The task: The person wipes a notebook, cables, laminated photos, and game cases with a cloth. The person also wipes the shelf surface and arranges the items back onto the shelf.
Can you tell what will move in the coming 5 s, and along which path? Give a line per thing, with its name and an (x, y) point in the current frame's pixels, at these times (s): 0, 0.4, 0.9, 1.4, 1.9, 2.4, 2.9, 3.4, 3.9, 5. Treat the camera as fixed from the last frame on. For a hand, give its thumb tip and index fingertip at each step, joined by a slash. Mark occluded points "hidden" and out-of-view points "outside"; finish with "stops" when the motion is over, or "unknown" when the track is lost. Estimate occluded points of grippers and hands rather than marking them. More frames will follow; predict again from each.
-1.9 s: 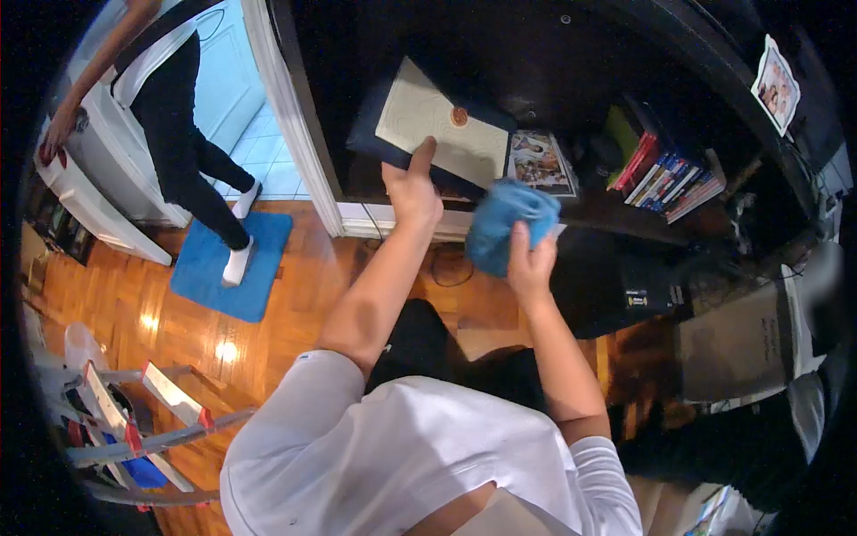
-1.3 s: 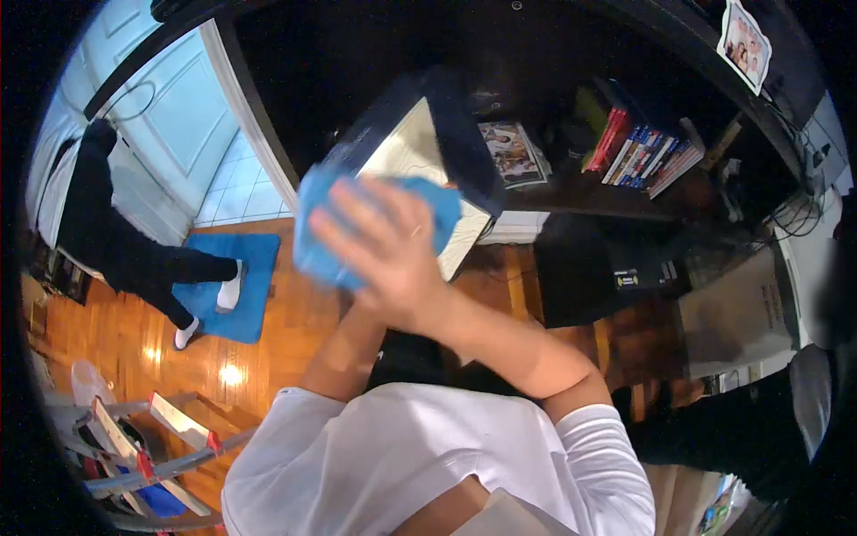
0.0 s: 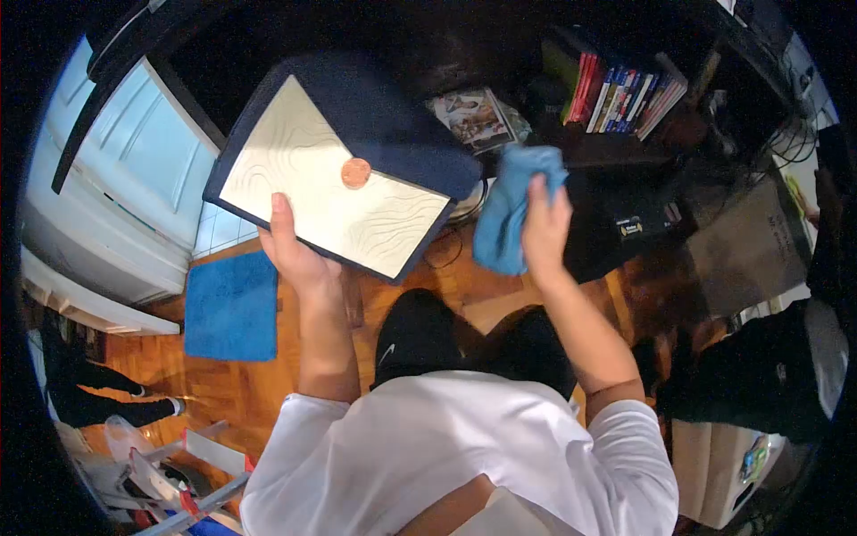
navy and cream notebook: (345, 167) (399, 203) (366, 162) (382, 174) (424, 178) (433, 208) (431, 239) (470, 251) (475, 279) (468, 328)
blue cleaning cloth: (516, 208) (419, 82) (449, 221) (455, 212) (495, 303) (501, 246) (493, 217) (514, 305) (578, 329) (521, 292)
left hand: (279, 199)/(279, 170) (327, 196)/(334, 162) (306, 189)/(310, 162) (316, 193)/(329, 165) (329, 183)/(365, 155) (392, 197)/(442, 189) (401, 251)/(425, 222) (466, 277)/(474, 233) (486, 294)/(489, 276) (344, 139)/(337, 134)
right hand: (528, 182)/(519, 170) (359, 122)/(342, 67) (436, 244)/(410, 205) (459, 234)/(448, 197) (488, 284)/(524, 220) (475, 279)/(488, 237) (465, 241)/(456, 211) (509, 303)/(511, 282) (568, 299)/(574, 301) (520, 276)/(524, 246)

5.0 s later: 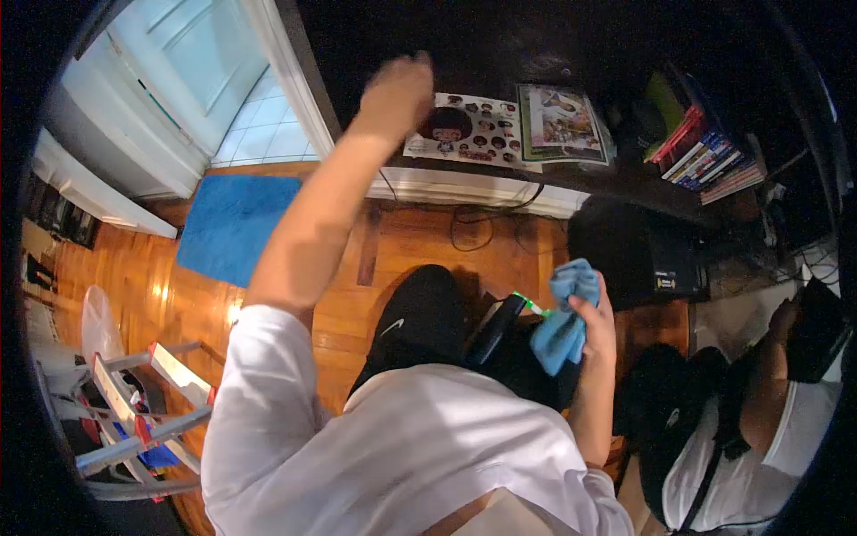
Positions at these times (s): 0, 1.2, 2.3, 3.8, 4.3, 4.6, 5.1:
blue cleaning cloth: (565, 316) (596, 220) (561, 268) (558, 307) (536, 303) (540, 308) (579, 260)
black controller straps with cords: (422, 64) (501, 168) (493, 198) (501, 208) (522, 203) stops
left hand: (437, 93)/(428, 85) (485, 144)/(528, 136) (488, 171)/(510, 147) (502, 185)/(522, 151) (498, 170)/(541, 161) (490, 167)/(527, 162) (496, 163)/(524, 182)
right hand: (572, 300)/(581, 271) (605, 214)/(609, 187) (575, 249)/(576, 228) (558, 244)/(546, 238) (530, 251)/(531, 242) (546, 247)/(534, 243) (616, 221)/(606, 211)

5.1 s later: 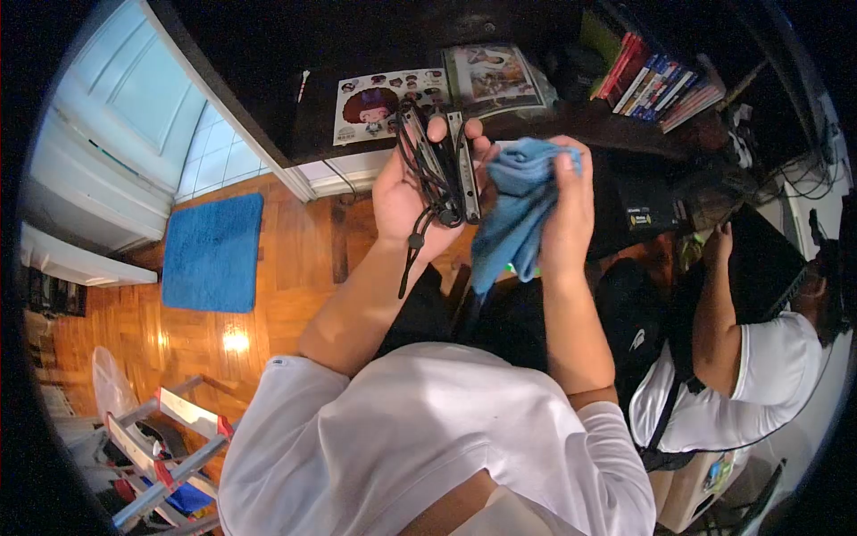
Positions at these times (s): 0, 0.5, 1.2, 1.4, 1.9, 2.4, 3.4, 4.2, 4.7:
blue cleaning cloth: (517, 208) (497, 257) (513, 228) (520, 229) (520, 181) (545, 201) (573, 217) (504, 189) (503, 182)
black controller straps with cords: (438, 163) (412, 163) (488, 164) (487, 170) (473, 167) (480, 174) (469, 181) (429, 178) (429, 183)
left hand: (402, 127)/(431, 138) (385, 119)/(412, 135) (483, 186)/(491, 140) (488, 195)/(498, 142) (483, 192)/(497, 137) (484, 194)/(493, 141) (458, 164)/(457, 112) (413, 161)/(441, 135) (413, 162)/(443, 144)
right hand: (548, 157)/(537, 149) (464, 247)/(487, 198) (499, 175)/(517, 142) (499, 176)/(515, 141) (516, 176)/(531, 160) (536, 151)/(551, 132) (542, 177)/(537, 164) (460, 154)/(461, 143) (452, 147)/(458, 137)

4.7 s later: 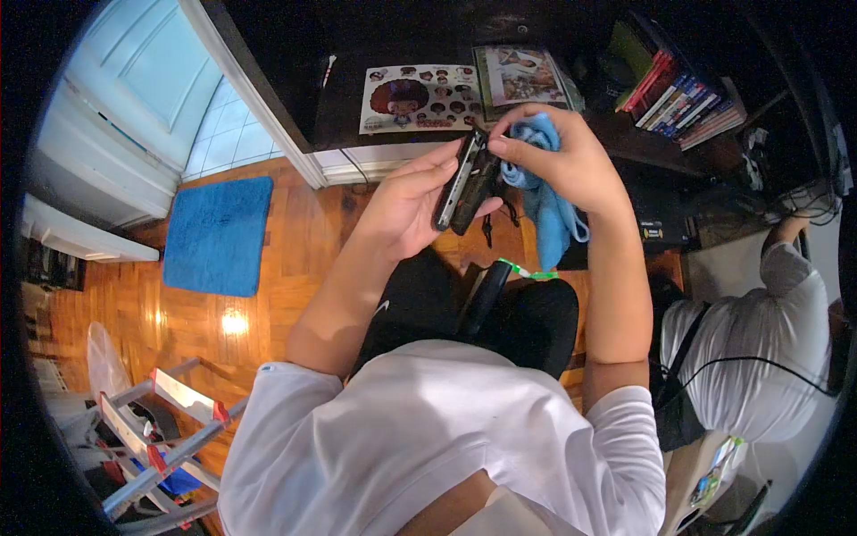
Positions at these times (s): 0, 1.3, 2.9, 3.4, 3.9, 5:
blue cleaning cloth: (542, 188) (437, 106) hidden hidden (560, 178) (641, 146)
black controller straps with cords: (467, 181) (302, 224) hidden hidden hidden hidden
photos in clear plastic sleeve: (522, 80) (522, 80) (522, 80) (522, 80) (516, 86) (453, 132)
left hand: (453, 158)/(482, 143) (298, 201)/(303, 186) unknown
right hand: (496, 148)/(500, 138) (343, 147)/(342, 122) unknown

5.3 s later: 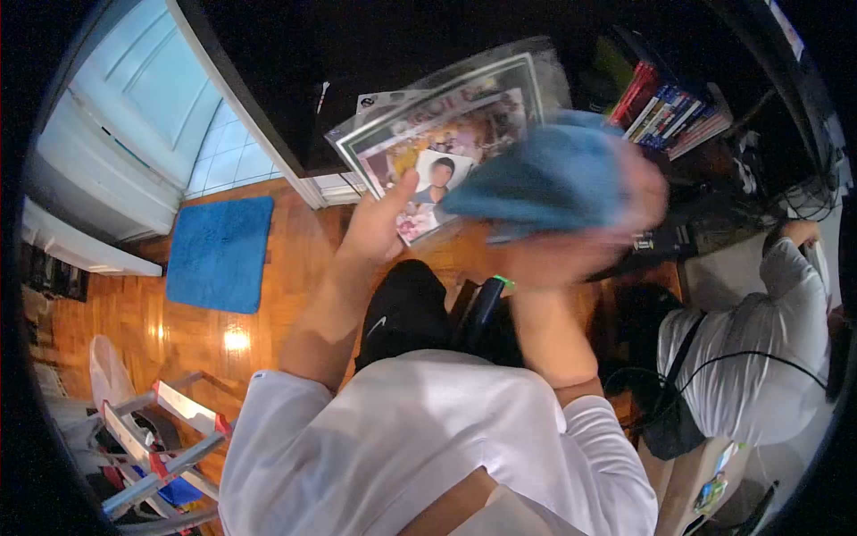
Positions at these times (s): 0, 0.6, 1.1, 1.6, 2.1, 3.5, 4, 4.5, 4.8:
blue cleaning cloth: (549, 177) (550, 102) (641, 199) (561, 235) (632, 207) (673, 217) (595, 251) (586, 239) (577, 240)
photos in clear plastic sleeve: (449, 137) (453, 181) (452, 133) (478, 123) (467, 126) (475, 136) (513, 153) (505, 157) (506, 135)
left hand: (403, 181)/(425, 158) (408, 193)/(422, 172) (369, 177)/(410, 161) (388, 169)/(412, 138) (414, 158)/(429, 140) (409, 184)/(433, 150) (404, 166)/(434, 138) (289, 119)/(429, 77) (343, 134)/(429, 118)
right hand: (623, 228)/(623, 160) (567, 120)/(577, 84) (704, 208)/(667, 161) (561, 199)/(561, 189) (680, 218)/(660, 186) (718, 227)/(701, 185) (629, 219)/(620, 187) (597, 198)/(597, 180) (591, 185)/(583, 176)

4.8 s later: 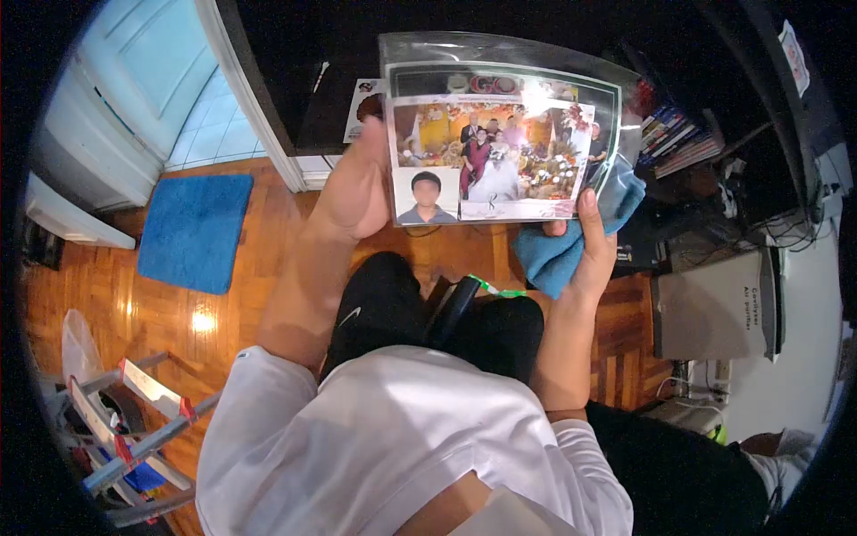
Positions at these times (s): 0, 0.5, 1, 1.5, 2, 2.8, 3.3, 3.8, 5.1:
blue cleaning cloth: (569, 244) (551, 226) (558, 234) (561, 233) (487, 247) (476, 219) (577, 124) (443, 155) (541, 261)
photos in clear plastic sleeve: (506, 134) (508, 118) (521, 121) (499, 125) (504, 118) (518, 125) (507, 132) (529, 125) (602, 181)
left hand: (350, 109)/(436, 106) (494, 246)/(515, 212) (432, 265)/(486, 187) (437, 156)/(452, 138) (430, 157)/(443, 138) (439, 166)/(453, 141) (448, 169)/(463, 147) (449, 167)/(459, 135) (450, 166)/(451, 140)
right hand: (589, 191)/(581, 182) (575, 188)/(564, 177) (594, 193)/(583, 173) (603, 193)/(587, 175) (479, 273)/(487, 228) (491, 238)/(496, 179) (588, 162)/(598, 109) (486, 188)/(470, 122) (580, 231)/(563, 228)

